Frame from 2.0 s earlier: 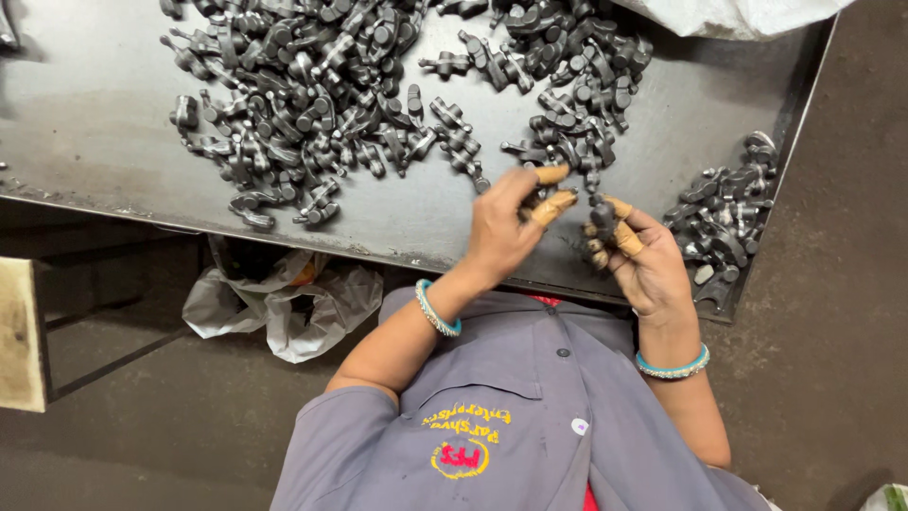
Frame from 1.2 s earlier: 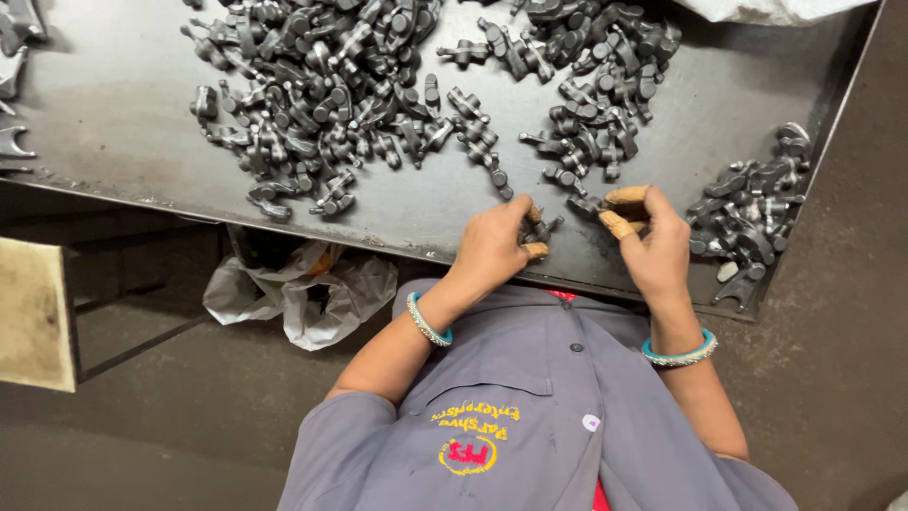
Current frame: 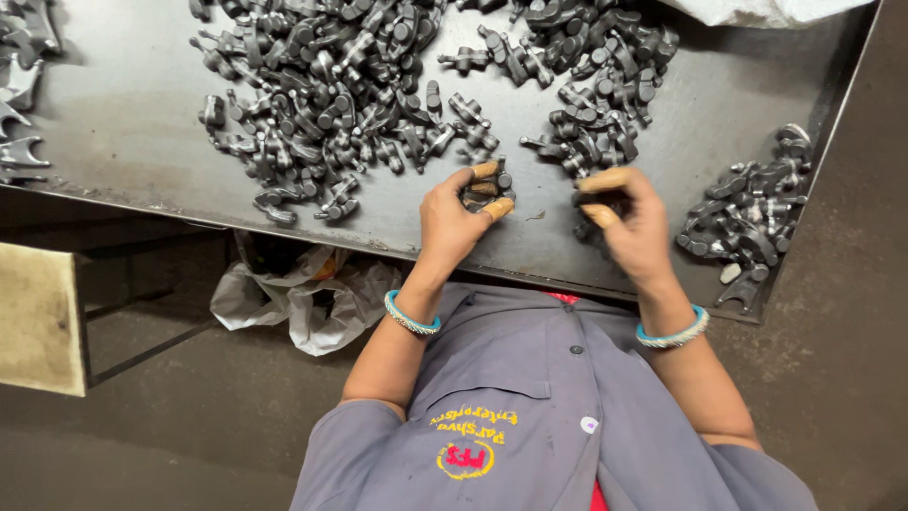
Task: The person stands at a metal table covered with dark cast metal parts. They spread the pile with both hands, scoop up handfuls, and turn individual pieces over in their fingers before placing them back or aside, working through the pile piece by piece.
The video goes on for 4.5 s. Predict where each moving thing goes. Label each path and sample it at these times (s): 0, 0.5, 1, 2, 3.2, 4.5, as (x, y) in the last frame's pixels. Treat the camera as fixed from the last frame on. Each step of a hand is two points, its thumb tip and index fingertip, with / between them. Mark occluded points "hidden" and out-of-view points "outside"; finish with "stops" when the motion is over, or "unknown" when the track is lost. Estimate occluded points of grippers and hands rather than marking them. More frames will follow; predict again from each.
handful of dark metal parts: (485, 190) (527, 217) (535, 229) (544, 232) (538, 221) (554, 238)
left hand: (511, 202)/(497, 166) (560, 216)/(564, 193) (530, 182)/(558, 197) (533, 181)/(575, 200) (515, 168)/(560, 188) (551, 200)/(576, 204)
right hand: (585, 207)/(589, 185) (650, 216)/(642, 203) (594, 229)/(604, 201) (586, 194)/(588, 169) (580, 188)/(583, 151) (618, 218)/(607, 198)

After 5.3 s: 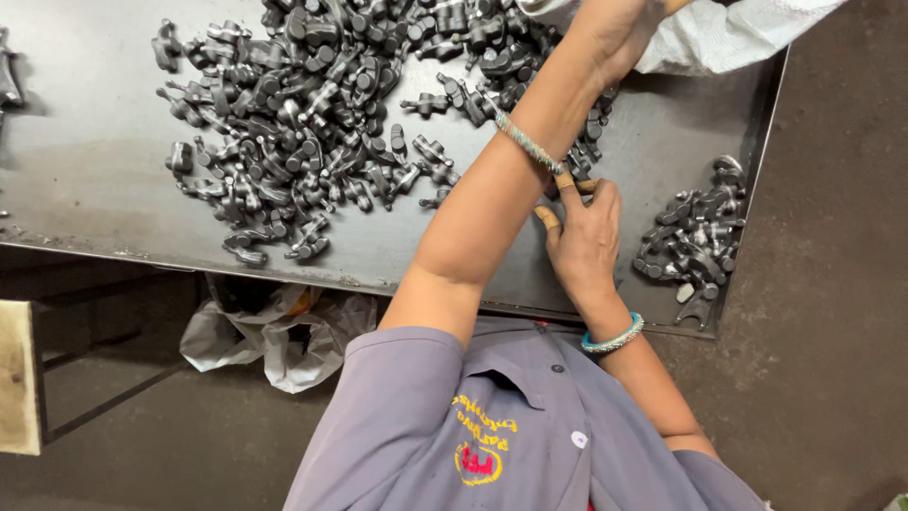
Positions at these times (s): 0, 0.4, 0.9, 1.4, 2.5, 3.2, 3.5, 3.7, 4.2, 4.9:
handful of dark metal parts: hidden hidden hidden hidden (510, 259) (531, 255) (500, 243) (510, 244) (524, 248) (498, 241)
dark cast rocker arm: hidden (569, 214) (571, 233) (585, 240) hidden hidden hidden hidden hidden hidden
left hand: outside (528, 178)/(536, 136) (515, 210)/(543, 151) (539, 229)/(530, 213) (544, 265)/(537, 266) (518, 214)/(551, 237) (503, 217)/(520, 214) (505, 228)/(518, 216) (516, 215)/(543, 221) (479, 199)/(517, 212)
right hand: (545, 213)/(559, 172) (567, 232)/(568, 210) (564, 246)/(582, 215) (593, 238)/(583, 221) (581, 242)/(598, 218) (574, 249)/(575, 226) (554, 257)/(577, 221) (572, 244)/(586, 225) (598, 249)/(601, 231) (583, 232)/(590, 216)

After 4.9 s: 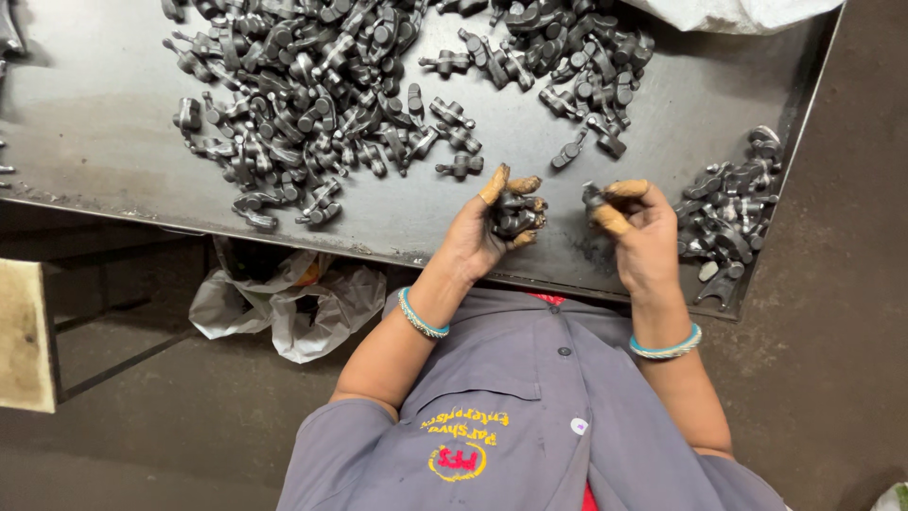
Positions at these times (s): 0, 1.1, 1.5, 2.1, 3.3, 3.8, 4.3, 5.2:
handful of dark metal parts: (514, 214) (510, 227) (521, 232) (535, 234) (544, 235) (563, 165) hidden hidden
dark cast rocker arm: (569, 152) (584, 168) (608, 201) (558, 223) hidden hidden hidden hidden
dark cast rocker arm: (607, 138) (607, 138) (607, 138) (611, 137) (595, 224) hidden hidden hidden
dark cast rocker arm: hidden hidden hidden hidden hidden hidden (598, 164) (596, 222)
left hand: (497, 169)/(535, 184) (502, 178)/(541, 185) (517, 183)/(558, 191) (524, 190)/(567, 195) (529, 195)/(568, 200) (544, 120)/(589, 122) outside (532, 138)/(556, 81)
right hand: (603, 207)/(612, 191) (599, 176)/(610, 156) (632, 193)/(624, 174) (601, 155)/(626, 138) (616, 214)/(602, 194) (592, 129)/(605, 106) (583, 179)/(599, 156) (611, 227)/(602, 202)

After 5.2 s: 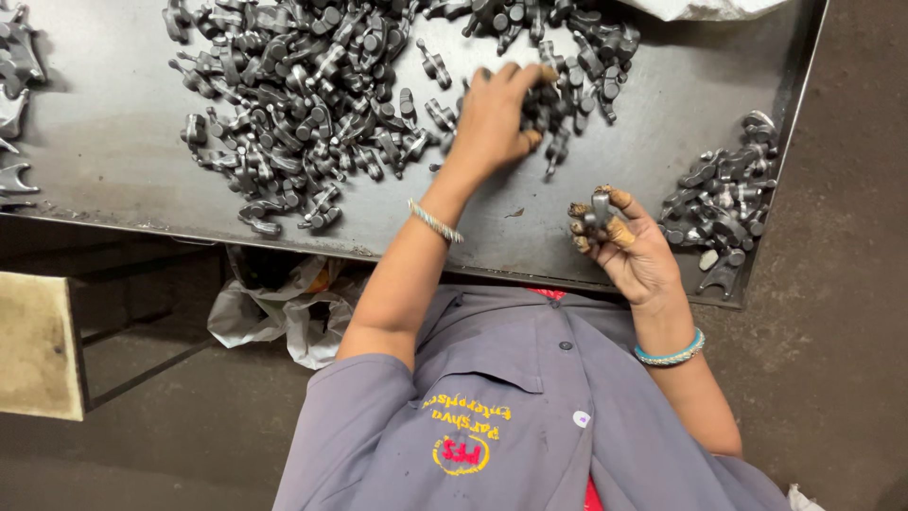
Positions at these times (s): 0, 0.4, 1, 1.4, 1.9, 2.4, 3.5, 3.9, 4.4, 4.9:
handful of dark metal parts: hidden hidden (528, 221) (537, 224) (522, 220) (548, 221) (511, 200) (536, 234) (508, 214) (537, 237)
left hand: (530, 135)/(551, 77) (558, 196)/(557, 167) (527, 177)/(550, 196) (546, 182)/(569, 191) (533, 181)/(552, 181) (570, 205)/(572, 202) (536, 202)/(526, 174) (536, 189)/(561, 201) (515, 188)/(523, 176) (546, 197)/(561, 197)
right hand: (615, 220)/(605, 195) (621, 217)/(604, 200) (609, 165)/(625, 138) (632, 200)/(647, 168) (570, 158)/(561, 133) (623, 193)/(624, 171) (608, 219)/(614, 197) (592, 210)/(586, 187) (567, 207)/(577, 182) (607, 207)/(607, 185)

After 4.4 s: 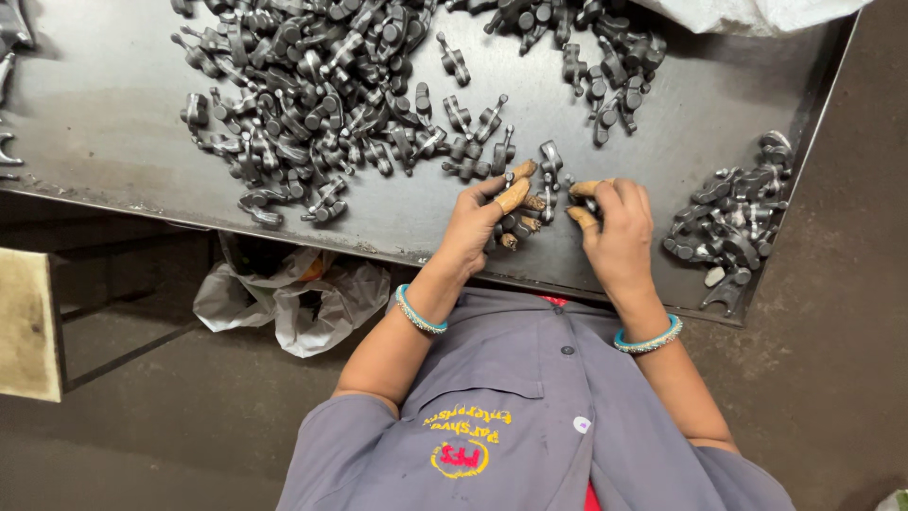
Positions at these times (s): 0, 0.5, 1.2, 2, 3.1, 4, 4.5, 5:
handful of dark metal parts: (511, 216) (539, 240) (492, 208) hidden hidden hidden hidden hidden
handful of dark metal parts: hidden hidden hidden hidden hidden (505, 208) (510, 197) (526, 210)
dark cast rocker arm: hidden hidden (547, 201) (547, 201) (606, 204) hidden hidden hidden
left hand: (520, 190)/(528, 179) (550, 201)/(564, 202) (477, 159)/(520, 167) outside (553, 214)/(554, 151) (506, 164)/(533, 172) (519, 176)/(530, 178) (515, 168)/(547, 185)
right hand: (571, 212)/(583, 188) (611, 216)/(612, 193) (559, 170)/(572, 146) outside (627, 208)/(623, 188) (578, 200)/(581, 166) (622, 205)/(618, 182) (580, 199)/(573, 182)

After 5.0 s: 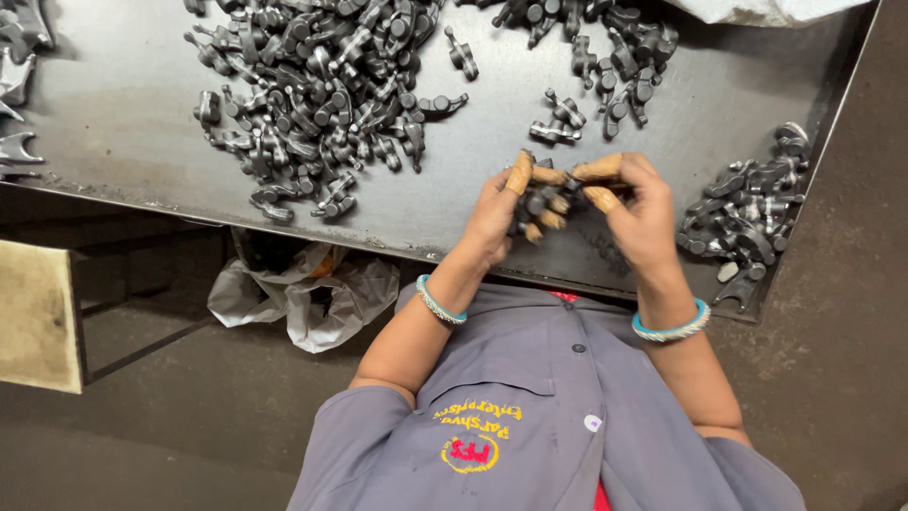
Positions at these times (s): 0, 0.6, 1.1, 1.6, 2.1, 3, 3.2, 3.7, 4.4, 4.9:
handful of dark metal parts: (536, 204) (513, 182) (526, 194) (516, 199) (519, 202) (489, 191) (495, 194) (594, 76) hidden hidden
dark cast rocker arm: hidden hidden hidden hidden hidden (555, 183) (584, 180) (675, 80) hidden hidden
large pile of cast metal parts: (315, 94) (315, 94) (315, 94) (315, 94) (315, 94) (315, 94) (315, 94) (315, 94) (314, 77) (330, 28)
left hand: (525, 161)/(557, 179) (531, 183)/(519, 156) (551, 190)/(545, 174) (516, 165)/(531, 160) (506, 157)/(555, 168) (468, 142)/(517, 148) (475, 141)/(525, 148) (555, 22)/(600, 13) (362, 142)/(315, 81) (294, 193)/(238, 75)
right hand: (590, 193)/(583, 176) (609, 202)/(622, 165) (634, 194)/(643, 167) (571, 221)/(584, 185) (643, 210)/(637, 190) (564, 196)/(573, 176) (593, 193)/(600, 171) (691, 91)/(680, 70) (483, 111)/(488, 61) (348, 210)/(255, 146)

